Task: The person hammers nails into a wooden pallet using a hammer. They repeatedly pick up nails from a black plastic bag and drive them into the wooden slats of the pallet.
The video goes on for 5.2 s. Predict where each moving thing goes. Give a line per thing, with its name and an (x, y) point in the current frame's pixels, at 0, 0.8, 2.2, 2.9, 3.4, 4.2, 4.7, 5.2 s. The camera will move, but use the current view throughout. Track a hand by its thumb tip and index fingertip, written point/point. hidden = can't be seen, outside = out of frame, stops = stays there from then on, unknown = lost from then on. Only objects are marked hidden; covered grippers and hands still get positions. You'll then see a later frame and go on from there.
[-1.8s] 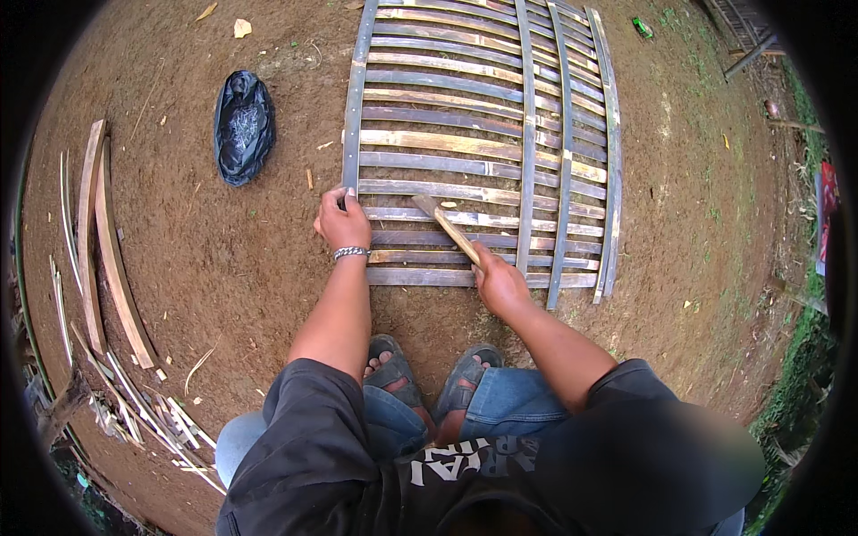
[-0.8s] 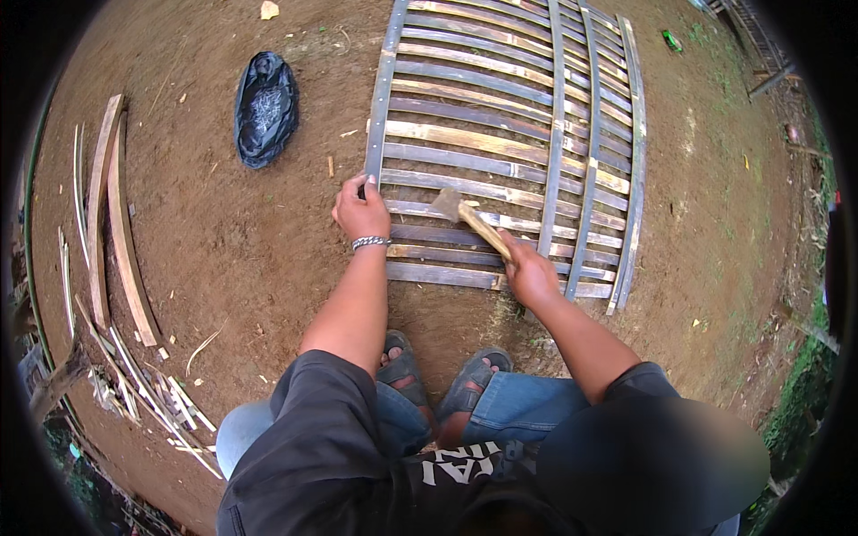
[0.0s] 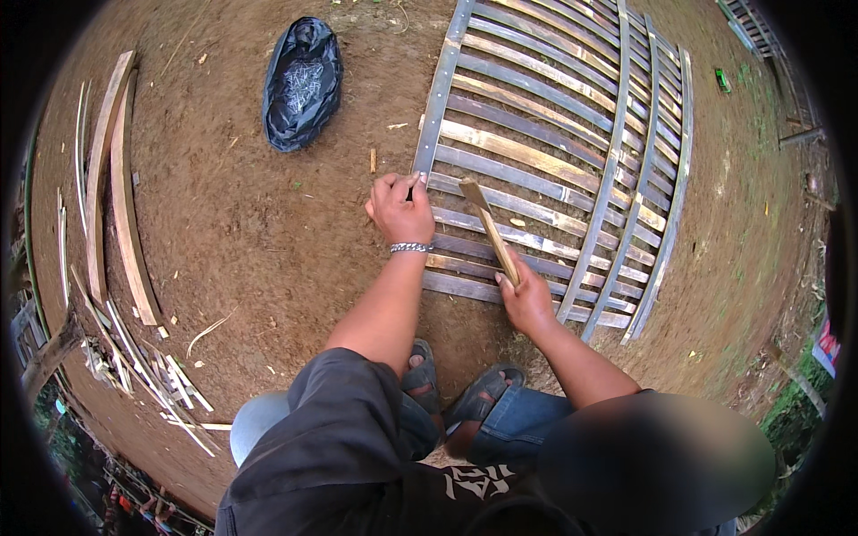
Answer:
wooden-handled hatchet used as a hammer: (489, 226) (467, 203) (477, 198) (480, 195) (459, 201) (490, 147) (493, 216) (482, 210)
left hand: (419, 180)/(415, 177) (423, 183)/(421, 181) (423, 183)/(421, 181) (415, 192)/(413, 181) (415, 203)/(411, 193) (421, 196)/(408, 176) (428, 181)/(423, 172) (425, 180)/(423, 181)
right hand: (499, 278)/(505, 245) (480, 253)/(484, 220) (489, 246)/(489, 213) (494, 248)/(497, 214) (486, 247)/(482, 214) (496, 216)/(506, 184) (497, 283)/(507, 253) (490, 271)/(500, 241)

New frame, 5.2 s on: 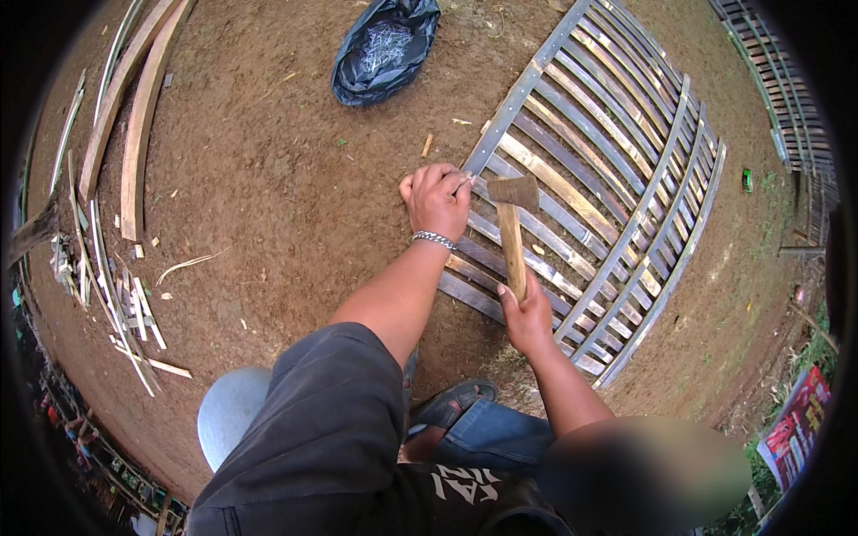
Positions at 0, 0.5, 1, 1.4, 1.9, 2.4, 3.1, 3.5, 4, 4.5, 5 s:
wooden-handled hatchet used as a hammer: (509, 228) (510, 215) (499, 211) (501, 216) (504, 215) (511, 222) (501, 210) (516, 208) (513, 206) (552, 205) (539, 231)
left hand: (467, 182)/(465, 182) (468, 183)/(466, 181) (468, 183)/(465, 181) (466, 184)/(465, 181) (469, 184)/(465, 181) (456, 195)/(455, 184) (454, 197)/(455, 186) (453, 195)/(453, 187) (454, 195)/(454, 184) stops
right hand: (501, 287)/(517, 262) (509, 270)/(523, 239) (507, 263)/(516, 231) (507, 266)/(517, 234) (508, 265)/(517, 232) (511, 276)/(524, 244) (514, 265)/(520, 229) (524, 260)/(529, 227) (514, 260)/(525, 233) (518, 257)/(535, 230) (514, 284)/(527, 266)

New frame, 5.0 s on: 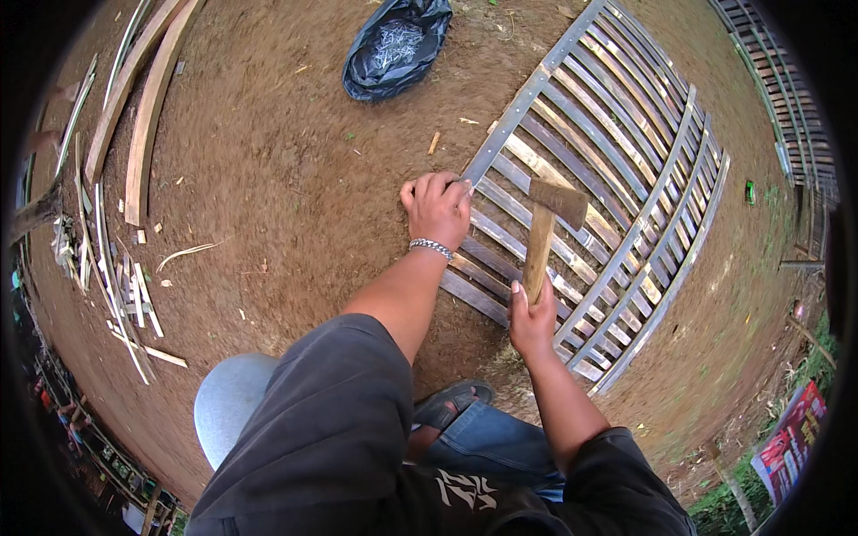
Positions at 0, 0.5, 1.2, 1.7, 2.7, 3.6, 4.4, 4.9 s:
wooden-handled hatchet used as a hammer: (542, 233) (541, 247) (548, 243) (525, 256) (513, 242) (503, 206) (505, 232) (506, 240)
small metal nail: hidden hidden (454, 169) (458, 170) (465, 172) (475, 175) (465, 173) hidden
left hand: (464, 195)/(466, 185) (455, 190)/(452, 183) (454, 174)/(454, 162) (464, 171)/(462, 166) (466, 174)/(461, 171) (472, 181)/(468, 179) (460, 181)/(460, 172) (451, 181)/(432, 152)
right hand: (514, 285)/(528, 268) (511, 299)/(527, 281) (513, 290)/(527, 274) (496, 306)/(511, 288) (491, 296)/(510, 273) (509, 262)/(519, 231) (503, 291)/(520, 259) (504, 293)/(519, 263)

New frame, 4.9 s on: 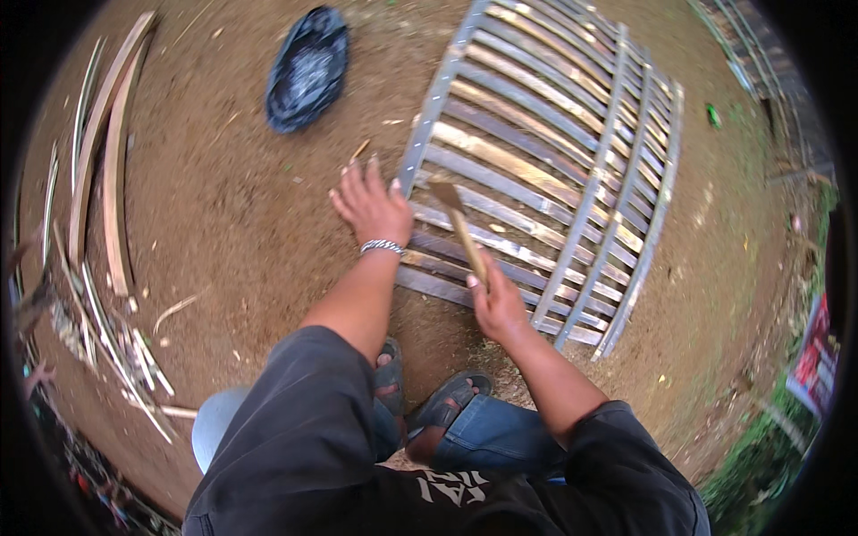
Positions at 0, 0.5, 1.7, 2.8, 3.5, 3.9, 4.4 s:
wooden-handled hatchet used as a hammer: (460, 226) (448, 195) (501, 168) (455, 194) (466, 187) (448, 194) (453, 194)
left hand: (395, 184)/(370, 162) (402, 187)/(376, 162) (405, 188)/(386, 161) (413, 173)/(402, 149) (411, 177)/(400, 160) (410, 177)/(400, 161) (396, 194)/(398, 183)
right hand: (472, 279)/(479, 246) (474, 244)/(474, 210) (488, 234)/(500, 208) (466, 252)/(473, 218) stops

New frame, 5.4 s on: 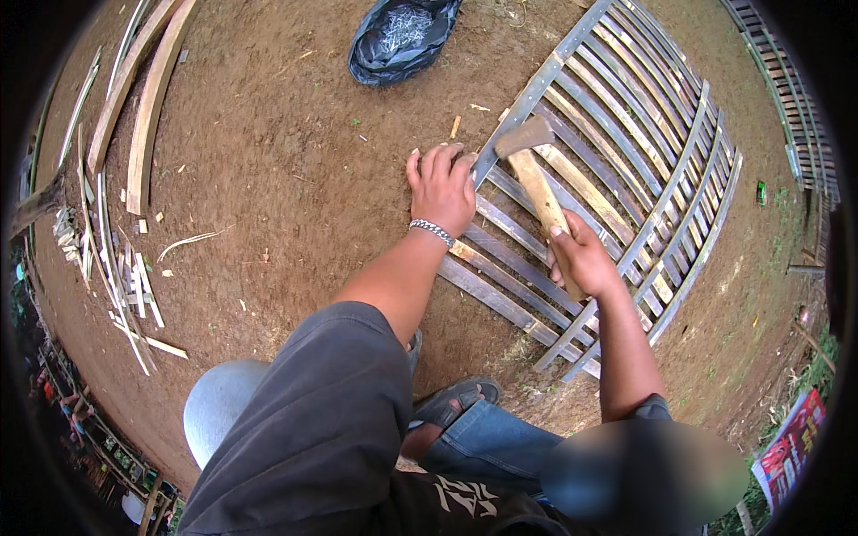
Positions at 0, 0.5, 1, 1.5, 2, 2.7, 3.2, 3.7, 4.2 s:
wooden-handled hatchet used as a hammer: (538, 188) (541, 191) (537, 190) (591, 164) (588, 183) (578, 181) (555, 180) (535, 187) (555, 193)
right hand: (552, 228)/(547, 216) (562, 220)/(553, 211) (555, 229)/(549, 217) (574, 233)/(585, 203) (552, 246)/(568, 215) (552, 237)/(565, 211) (562, 224)/(553, 215) (553, 227)/(545, 216) (555, 252)/(566, 218)

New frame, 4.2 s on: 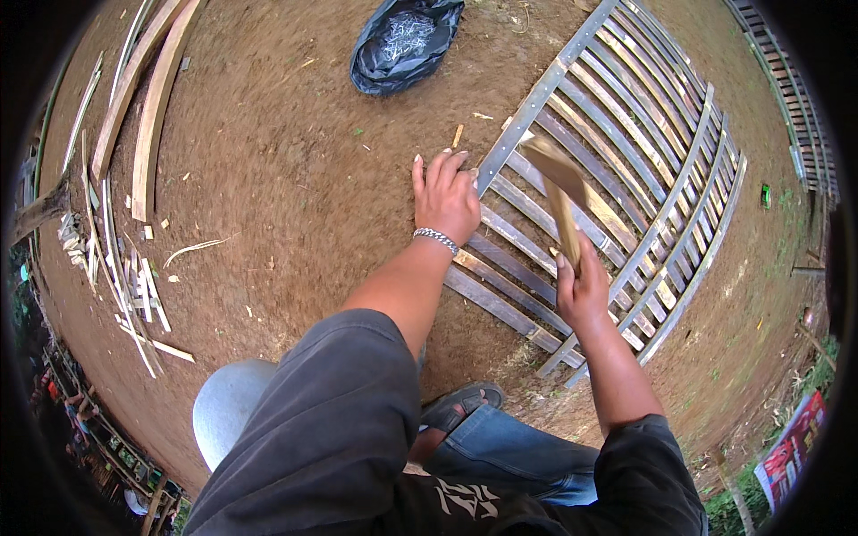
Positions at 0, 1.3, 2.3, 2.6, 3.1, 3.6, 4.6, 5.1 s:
wooden-handled hatchet used as a hammer: (559, 201) (533, 191) (597, 257) (631, 269) (660, 296) (640, 281) (581, 268) (564, 343)
left hand: (469, 189)/(470, 180) (468, 189)/(471, 180) (481, 189)/(483, 175) (505, 199)/(517, 182) (628, 273)/(630, 287) (581, 235)/(560, 265) (537, 309)/(532, 277) (450, 127)/(460, 115)
right hand: (559, 260)/(569, 227) (547, 250)/(552, 217) (587, 318)/(605, 284) (592, 315)/(603, 294) (621, 317)/(625, 296) (604, 289)/(598, 275) (552, 290)/(549, 282) (530, 358)/(539, 356)

